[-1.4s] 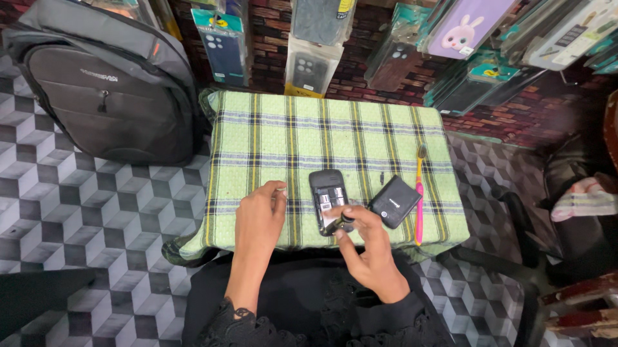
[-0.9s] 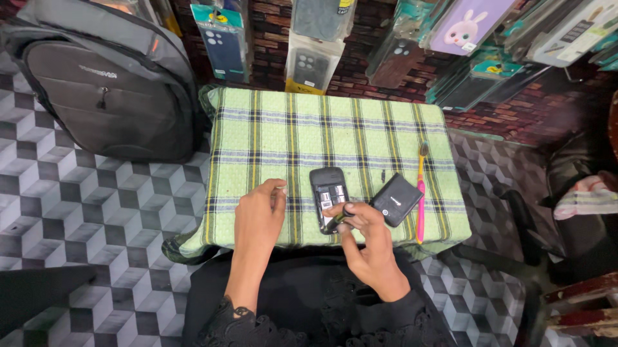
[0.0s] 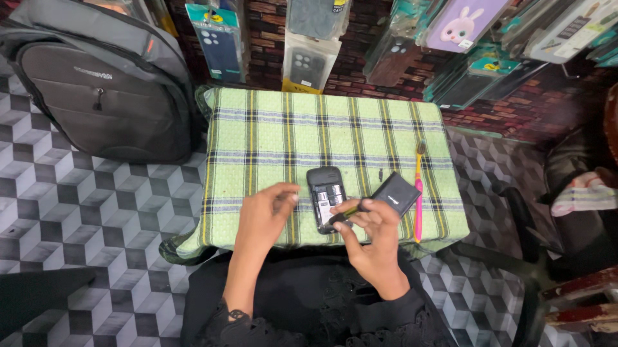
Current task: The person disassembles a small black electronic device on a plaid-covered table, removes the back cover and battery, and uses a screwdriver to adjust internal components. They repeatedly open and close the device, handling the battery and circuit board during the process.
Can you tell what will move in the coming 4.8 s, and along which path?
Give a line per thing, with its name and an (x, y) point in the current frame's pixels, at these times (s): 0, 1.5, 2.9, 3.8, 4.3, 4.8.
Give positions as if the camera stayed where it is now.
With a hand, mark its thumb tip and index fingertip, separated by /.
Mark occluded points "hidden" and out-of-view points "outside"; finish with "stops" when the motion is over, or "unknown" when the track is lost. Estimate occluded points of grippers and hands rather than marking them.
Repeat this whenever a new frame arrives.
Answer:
left hand: (296, 197)/(297, 188) (281, 191)/(282, 182) stops
right hand: (339, 224)/(366, 200) (340, 219)/(364, 190) (333, 224)/(349, 200) (337, 226)/(352, 214) (338, 226)/(354, 208) (350, 218)/(365, 205)

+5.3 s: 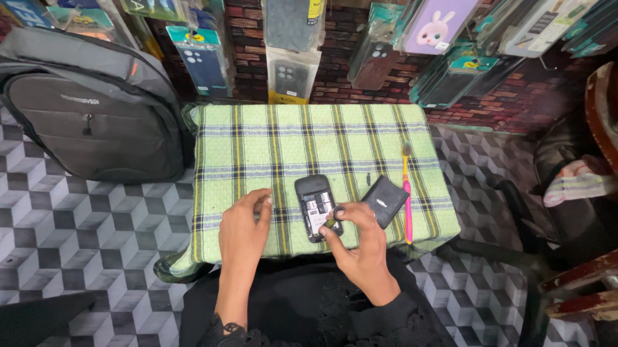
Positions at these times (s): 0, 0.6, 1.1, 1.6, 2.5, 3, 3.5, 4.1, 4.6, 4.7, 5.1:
black and green screwdriver: (331, 222) (329, 222) (329, 223) (327, 225) (328, 222) (355, 207) (380, 208) hidden hidden hidden hidden
left hand: (268, 199)/(269, 192) (268, 199)/(269, 192) (268, 198)/(269, 192) (267, 199)/(269, 192) (267, 199)/(269, 193) (308, 226)/(309, 211) (275, 203)/(278, 198) (266, 206)/(273, 197) (276, 200)/(281, 194) (293, 197)/(292, 185) (293, 193)/(302, 173)
right hand: (324, 228)/(341, 211) (326, 229)/(337, 208) (324, 230)/(337, 210) (328, 231)/(335, 210) (323, 229)/(336, 208) (351, 218)/(387, 197) (365, 215)/(397, 193) (328, 252)/(320, 213) (318, 239)/(313, 219) (323, 229)/(320, 206) (324, 233)/(324, 210)

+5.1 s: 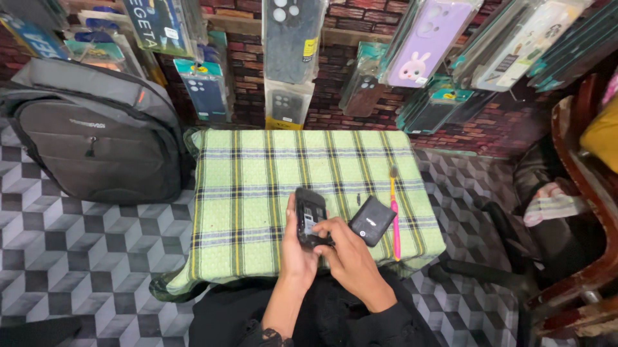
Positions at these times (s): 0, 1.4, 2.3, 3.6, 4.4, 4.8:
black phone body with blue circuit board: (311, 220) (312, 216) (326, 254) (316, 225) (320, 246) (320, 249)
black phone rear housing with white label: (312, 219) (314, 215) (329, 254) (321, 224) (324, 245) (326, 249)
black and green screwdriver: hidden (331, 256) hidden (341, 244) (350, 240) (354, 238)
left hand: (289, 211)/(297, 192) (291, 215)/(300, 190) (321, 227)/(341, 239) (310, 220)/(310, 185) (325, 233)/(335, 207) (326, 237)/(338, 213)
right hand: (317, 249)/(317, 227) (306, 259)/(317, 245) (332, 232)/(340, 205) (318, 244)/(323, 242) (330, 238)/(337, 209) (334, 239)/(343, 215)

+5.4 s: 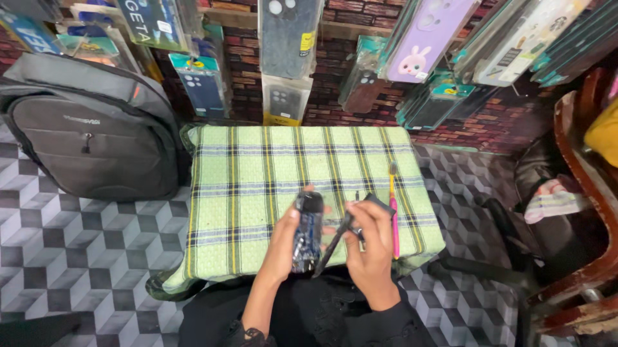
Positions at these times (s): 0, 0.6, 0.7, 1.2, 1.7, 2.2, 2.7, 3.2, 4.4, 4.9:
black phone body with blue circuit board: (308, 232) (293, 214) (292, 214) (298, 214) (297, 205) (286, 201) (294, 206) (306, 210) (283, 200) (274, 199)
black phone rear housing with white label: (335, 241) (342, 188) stops
black and green screwdriver: (357, 234) (357, 215) (357, 211) (357, 197) (336, 193) (320, 190) stops
pink and yellow toothbrush: (394, 208) (394, 208) (394, 208) (394, 208) (394, 208) (394, 208) (394, 208) (416, 200) (334, 223) (311, 249)
left hand: (293, 207)/(311, 187) (296, 230)/(296, 184) (294, 230)/(296, 184) (293, 216)/(299, 183) (297, 227)/(287, 176) (285, 221)/(279, 172) (287, 213)/(285, 175) (296, 217)/(299, 178) (259, 191)/(273, 172) (231, 190)/(264, 168)
right hand: (349, 231)/(350, 204) (347, 177)/(341, 155) (354, 177)/(352, 154) (355, 201)/(372, 173) (330, 209)/(330, 179) (323, 209)/(324, 190) (395, 222)/(407, 203) (411, 209)/(416, 190) (341, 240)/(336, 225) (331, 254)/(317, 241)

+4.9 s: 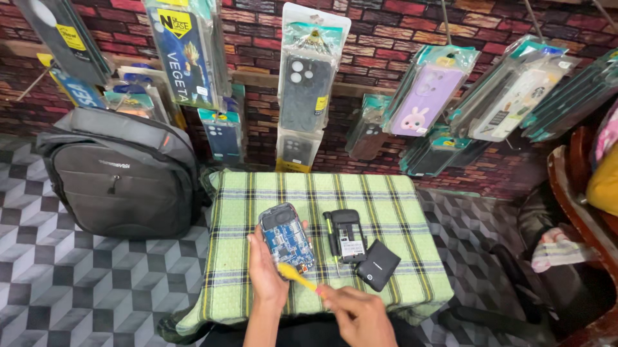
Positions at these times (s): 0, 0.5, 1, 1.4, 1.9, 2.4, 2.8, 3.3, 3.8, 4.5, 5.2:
black phone body with blue circuit board: (287, 241) (284, 238) (284, 239) (301, 249) (302, 251) (301, 252) (293, 245) (296, 249) (294, 248) (309, 256) (310, 258)
black phone rear housing with white label: (349, 236) (349, 236) (349, 236) (349, 236) (349, 236) (349, 236) (348, 234) (350, 235) (336, 247) (314, 254) (315, 255)
pink and yellow toothbrush: (323, 291) (335, 279) (346, 276) (332, 282) (365, 255) (398, 245) stops
left hand: (248, 232)/(278, 212) (268, 231)/(279, 209) (259, 231)/(278, 214) (280, 235)/(294, 222) (285, 235)/(299, 223) (299, 243)/(302, 226) (286, 258)/(285, 217) (283, 262)/(281, 222) (282, 261)/(276, 222) (287, 240)/(302, 224) (290, 242)/(304, 227)
right hand: (340, 297)/(326, 283) (342, 293)/(334, 278) (351, 289)/(346, 274) (349, 288)/(339, 279) (373, 268)/(369, 254) (398, 258)/(399, 236) (330, 254)/(334, 246) (347, 248)/(364, 226) (343, 256)/(353, 237) (317, 264)/(329, 248) (326, 262)/(334, 255)

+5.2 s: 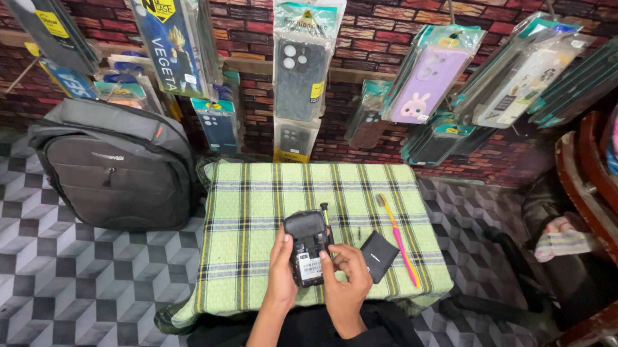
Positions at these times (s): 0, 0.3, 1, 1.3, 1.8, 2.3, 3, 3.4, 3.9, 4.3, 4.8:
black phone body with blue circuit board: (308, 249) (307, 246) (310, 246) (310, 246) (307, 247) (321, 258) (319, 258) (300, 245) (294, 239) (289, 236) (299, 240)
black phone rear housing with white label: (310, 248) (310, 248) (312, 244) (311, 244) (307, 244) (321, 257) (320, 257) (300, 244) (295, 237) (289, 235) (300, 239)
left hand: (287, 234)/(301, 218) (273, 233)/(292, 215) (292, 235)/(296, 216) (293, 235)/(299, 215) (292, 235)/(297, 217) (310, 249)/(316, 230) (319, 243)/(318, 234) (284, 231)/(289, 221) (268, 227)/(276, 217) (257, 225)/(271, 212) (275, 235)/(278, 199)
right hand: (324, 253)/(332, 246) (324, 253)/(332, 247) (327, 249)/(330, 245) (326, 249)/(328, 242) (319, 251)/(324, 243) (340, 242)/(332, 231) (335, 249)/(330, 233) (321, 253)/(315, 245) (324, 252)/(314, 242) (317, 255)/(312, 241) (327, 249)/(329, 239)

